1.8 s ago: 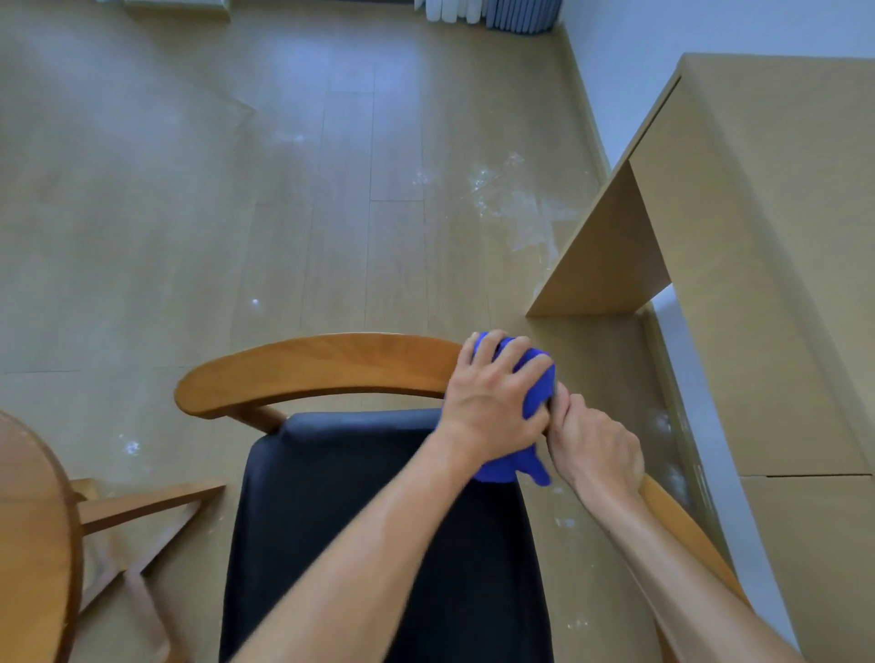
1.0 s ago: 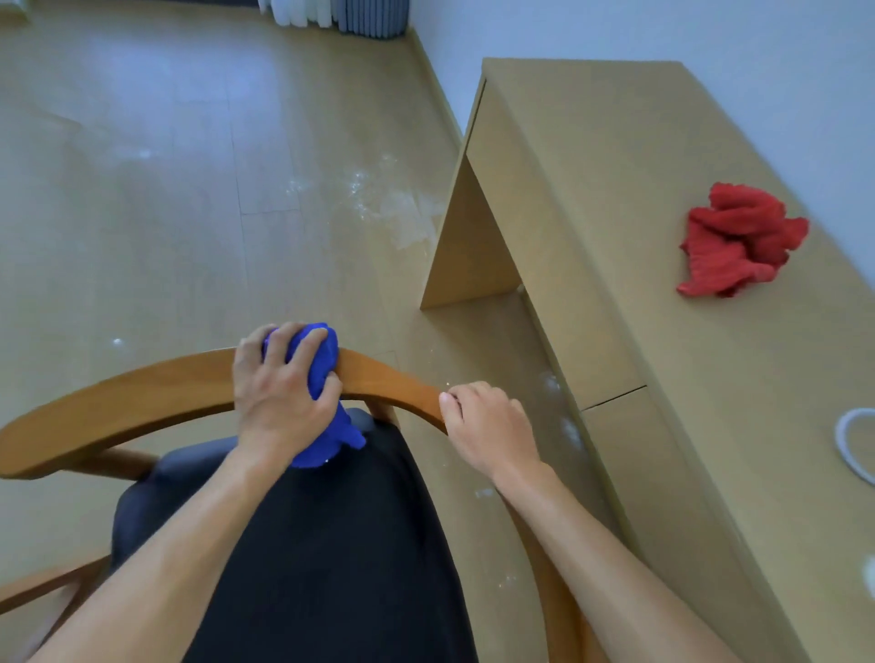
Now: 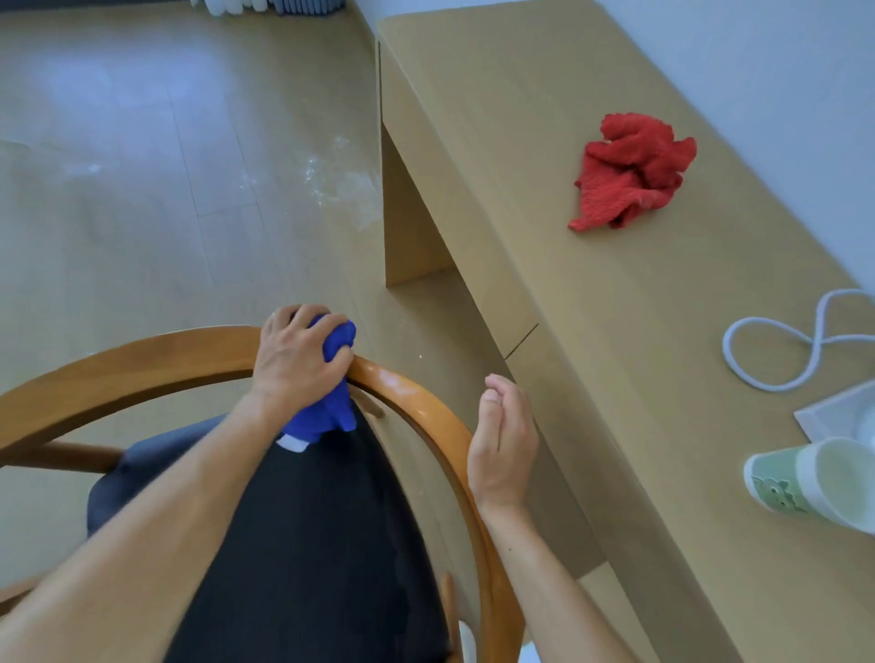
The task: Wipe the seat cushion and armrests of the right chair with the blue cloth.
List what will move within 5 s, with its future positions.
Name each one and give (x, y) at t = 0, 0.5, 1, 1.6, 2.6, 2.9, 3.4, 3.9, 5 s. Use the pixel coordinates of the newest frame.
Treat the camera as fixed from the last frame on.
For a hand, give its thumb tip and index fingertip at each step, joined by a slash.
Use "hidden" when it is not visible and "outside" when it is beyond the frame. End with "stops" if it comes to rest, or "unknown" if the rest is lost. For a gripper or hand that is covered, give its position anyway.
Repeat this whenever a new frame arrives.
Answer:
blue cloth: (325, 390) (474, 489) (470, 504) (302, 565) hidden hidden hidden hidden outside
left hand: (346, 346)/(343, 326) (515, 482)/(512, 443) (440, 466)/(436, 440) (212, 534)/(246, 496) unknown
right hand: (494, 394)/(480, 376) (531, 436)/(514, 403) (480, 482)/(518, 406) (422, 547)/(334, 494) unknown

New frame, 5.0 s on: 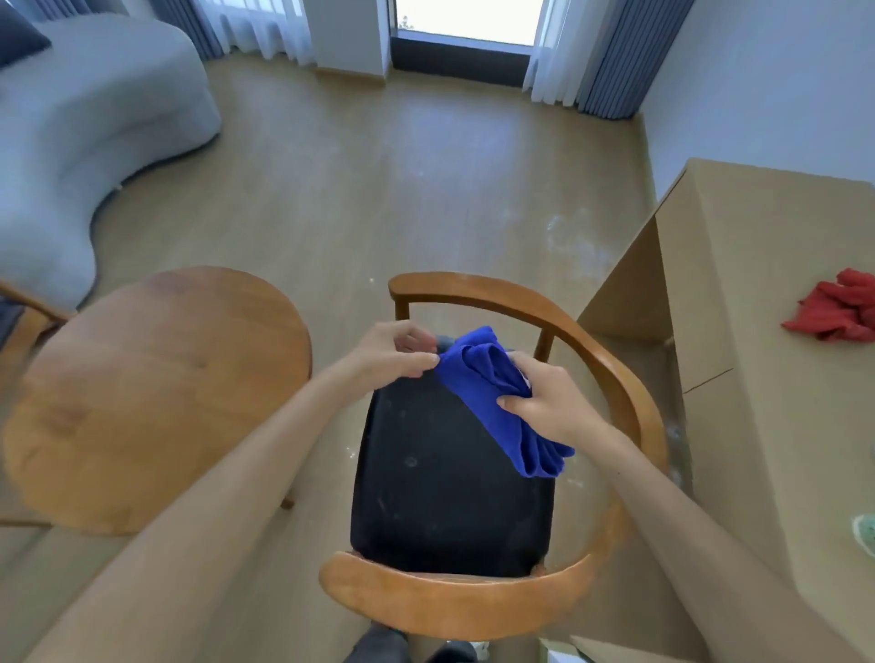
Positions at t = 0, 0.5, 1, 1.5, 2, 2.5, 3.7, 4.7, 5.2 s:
blue cloth: (495, 396) (423, 411) (424, 441) (411, 372) (399, 479) (396, 415) (400, 529) (439, 419) (423, 436)
left hand: (433, 360)/(436, 350) (349, 417)/(356, 434) (429, 460)/(439, 431) (410, 381)/(418, 364) (390, 483)/(413, 480) (404, 429)/(403, 400) (389, 527)/(407, 527) (449, 425)/(457, 401) (378, 427)/(382, 405)
right hand: (500, 395)/(488, 370) (436, 435)/(417, 411) (488, 420)/(490, 401) (479, 416)/(487, 396) (480, 415)/(487, 395) (480, 414)/(487, 394) (479, 414)/(486, 394) (476, 399)/(478, 382) (426, 446)/(414, 421)

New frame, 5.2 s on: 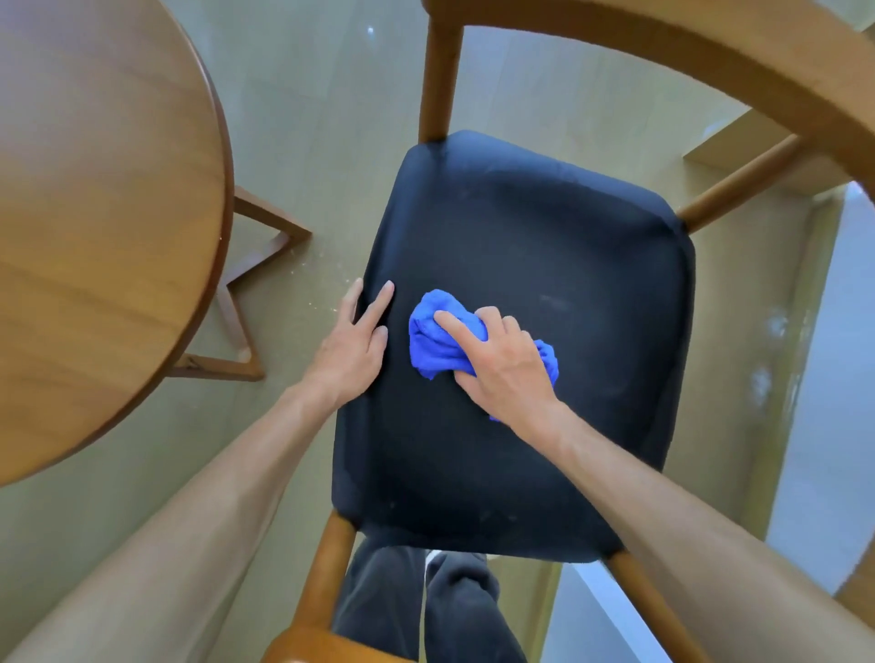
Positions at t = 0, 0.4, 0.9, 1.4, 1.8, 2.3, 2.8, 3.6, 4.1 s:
blue cloth: (465, 349) (497, 507) (588, 502) (472, 476) (626, 272) (658, 256) (479, 188) (552, 506) (689, 486)
left hand: (380, 321)/(388, 279) (395, 333)/(408, 288) (393, 333)/(409, 289) (421, 346)/(409, 290) (440, 368)/(413, 290) (443, 372)/(414, 291) (439, 371)/(412, 291) (440, 368)/(411, 293) (387, 322)/(410, 293)
right hand: (469, 366)/(449, 319) (507, 511)/(467, 508) (609, 499)/(565, 511) (494, 490)/(459, 460) (623, 263)/(648, 229) (659, 241)/(676, 202) (481, 171)/(478, 135) (583, 545)/(534, 517) (692, 494)/(644, 490)

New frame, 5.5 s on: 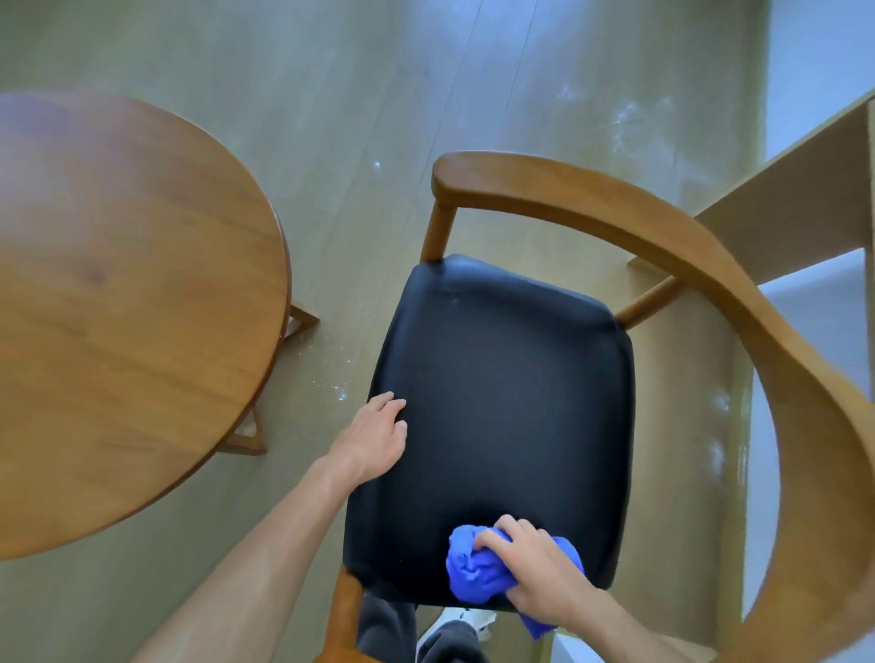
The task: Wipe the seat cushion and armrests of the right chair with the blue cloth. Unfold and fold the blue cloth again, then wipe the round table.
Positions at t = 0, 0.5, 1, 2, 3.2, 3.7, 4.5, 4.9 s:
blue cloth: (499, 567) outside hidden hidden outside outside (202, 263) (27, 153)
left hand: (398, 417)/(400, 395) outside unknown
right hand: (518, 576)/(480, 546) outside unknown

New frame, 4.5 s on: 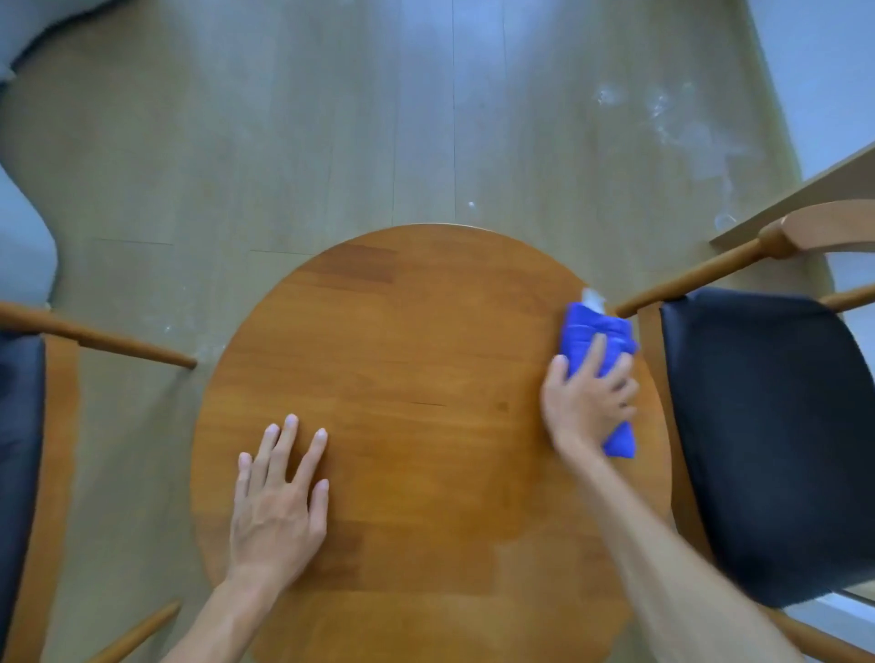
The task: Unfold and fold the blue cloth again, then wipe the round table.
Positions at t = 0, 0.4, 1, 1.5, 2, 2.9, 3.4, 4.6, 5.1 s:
blue cloth: (599, 369) (397, 307) (313, 442) (413, 406) (388, 422) (504, 530) (390, 491) outside (542, 440)
left hand: (323, 481)/(320, 442) (356, 486)/(320, 456) (245, 450)/(231, 428) (272, 464)/(258, 422) (431, 445)/(403, 400) (517, 587)/(534, 550) (421, 505)/(404, 464) (291, 499)/(298, 464) (300, 506)/(299, 466)
right hand: (560, 358)/(603, 340) (389, 333)/(386, 289) (323, 494)/(293, 442) (364, 426)/(408, 386) (545, 435)/(551, 399) (558, 440)/(561, 411) (551, 437)/(557, 401) outside (501, 439)/(541, 406)

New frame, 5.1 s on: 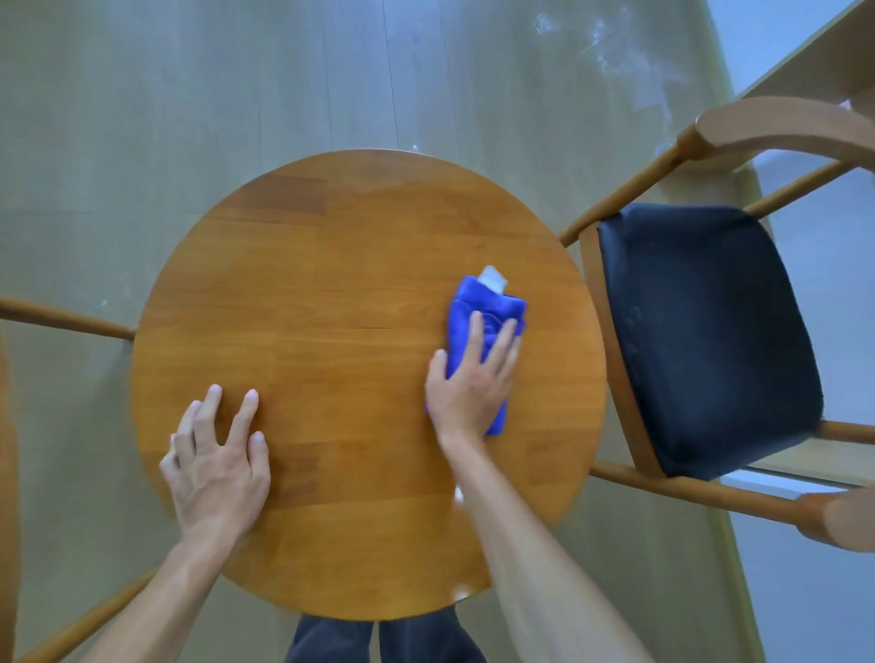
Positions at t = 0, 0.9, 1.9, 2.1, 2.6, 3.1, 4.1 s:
blue cloth: (483, 349) (206, 327) (465, 195) (452, 194) (340, 250) (392, 464) (433, 370)
left hand: (254, 437)/(248, 401) (257, 444)/(246, 408) (259, 438)/(253, 406) (258, 445)/(255, 407) (255, 451)/(255, 413) (275, 427)/(257, 383) (376, 355)/(379, 343)
right hand: (444, 353)/(479, 317) (226, 357)/(178, 322) (447, 210)/(475, 171) (422, 209)/(458, 169) (346, 284)/(329, 231) (417, 506)/(390, 452) (505, 364)/(484, 342)

